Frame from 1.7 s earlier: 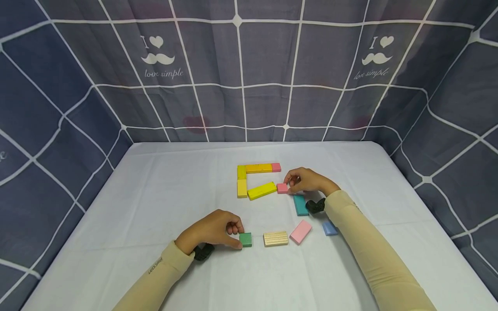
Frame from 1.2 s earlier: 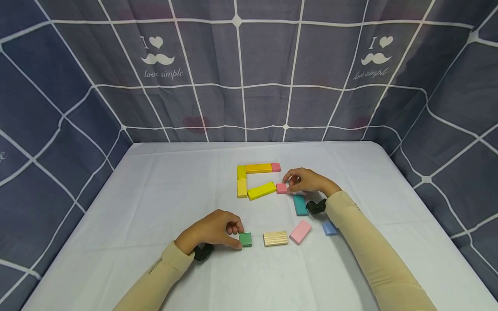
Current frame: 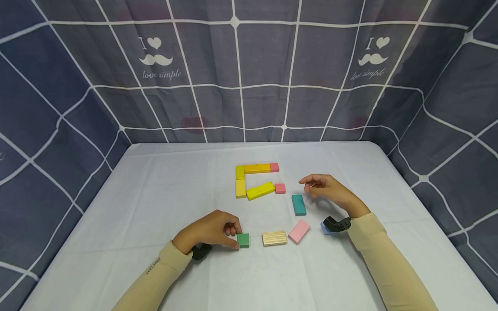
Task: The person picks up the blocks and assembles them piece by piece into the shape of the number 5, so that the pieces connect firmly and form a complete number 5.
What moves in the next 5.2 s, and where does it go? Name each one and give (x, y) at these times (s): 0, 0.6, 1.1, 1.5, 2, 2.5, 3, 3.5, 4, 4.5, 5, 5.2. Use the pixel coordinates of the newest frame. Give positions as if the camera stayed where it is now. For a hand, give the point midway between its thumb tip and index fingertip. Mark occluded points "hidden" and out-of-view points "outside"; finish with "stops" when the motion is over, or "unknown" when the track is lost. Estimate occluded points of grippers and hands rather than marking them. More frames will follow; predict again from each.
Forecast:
teal rectangular block: (299, 205) (299, 205) (299, 205) (298, 204) (292, 205) (286, 205) (284, 203) stops
right hand: (303, 189) (302, 202) (303, 206) (303, 206) (296, 208) (290, 207) (287, 205) stops

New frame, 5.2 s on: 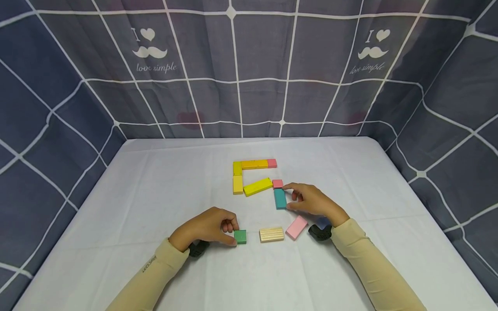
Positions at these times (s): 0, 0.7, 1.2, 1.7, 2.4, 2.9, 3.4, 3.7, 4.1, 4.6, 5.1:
light pink rectangular block: (296, 227) (296, 227) (296, 227) (296, 227) (296, 227) (290, 221) (283, 222) (280, 220) stops
right hand: (284, 200) (284, 200) (284, 200) (288, 209) (300, 227) (294, 221) (286, 222) (283, 221) stops

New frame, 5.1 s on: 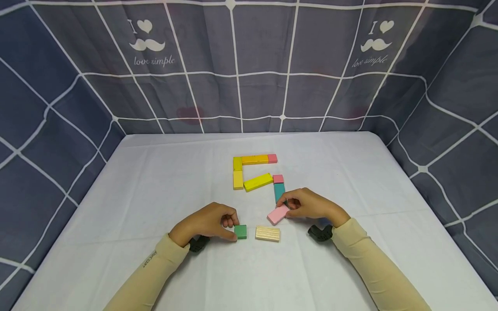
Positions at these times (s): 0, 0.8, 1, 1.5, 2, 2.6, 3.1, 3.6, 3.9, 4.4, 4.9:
natural wood striped block: (268, 233) (268, 233) (268, 233) (268, 233) (265, 235) (259, 233) (257, 229) (257, 225) stops
green square block: (240, 232) (240, 232) (240, 231) (237, 231) (227, 230) stops
left hand: (233, 237) (232, 237) (232, 237) (229, 237) (218, 235) (216, 234) unknown
right hand: (282, 215) (279, 216) (278, 219) (277, 234) (271, 240) (264, 237) (262, 231) (261, 228) stops

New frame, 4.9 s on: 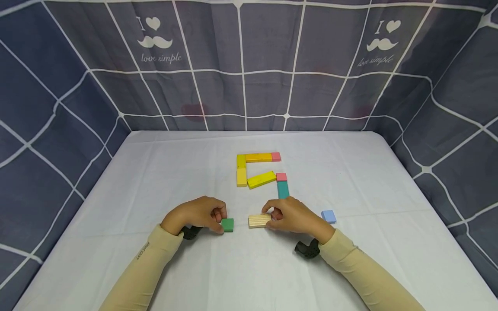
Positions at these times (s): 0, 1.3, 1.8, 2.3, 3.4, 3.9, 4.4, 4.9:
green square block: (227, 225) (236, 223) (238, 222) (239, 221) stops
light blue square block: (329, 216) (329, 216) (329, 216) (329, 216) (329, 217) (326, 215) (320, 211) (310, 207)
left hand: (219, 230) (228, 226) (230, 225) (232, 225) stops
right hand: (265, 223) (307, 205) (320, 200) (330, 208) (333, 220) (330, 218) (325, 213) (314, 209)

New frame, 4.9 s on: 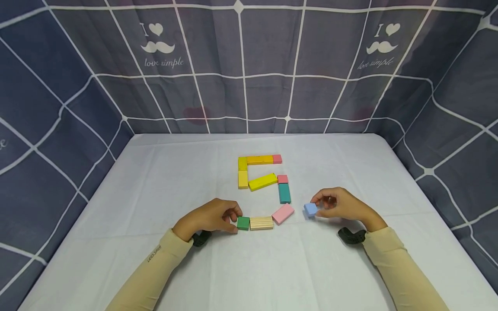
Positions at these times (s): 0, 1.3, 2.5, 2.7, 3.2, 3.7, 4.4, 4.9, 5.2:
light blue square block: (310, 209) (287, 204) (256, 202) (253, 203) (251, 206) stops
left hand: (235, 228) (235, 227) (234, 227) (234, 228) (234, 227) (234, 228) (235, 217) (244, 210) (247, 210)
right hand: (315, 211) (289, 206) (258, 204) (255, 205) (252, 209) (259, 201) (288, 208) stops

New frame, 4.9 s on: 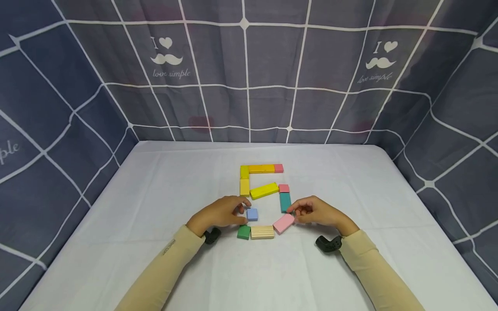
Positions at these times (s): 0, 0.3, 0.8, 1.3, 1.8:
light blue square block: (252, 214) (253, 214) (249, 214) (239, 214) (231, 217)
left hand: (246, 218) (248, 218) (244, 218) (234, 218) (226, 221)

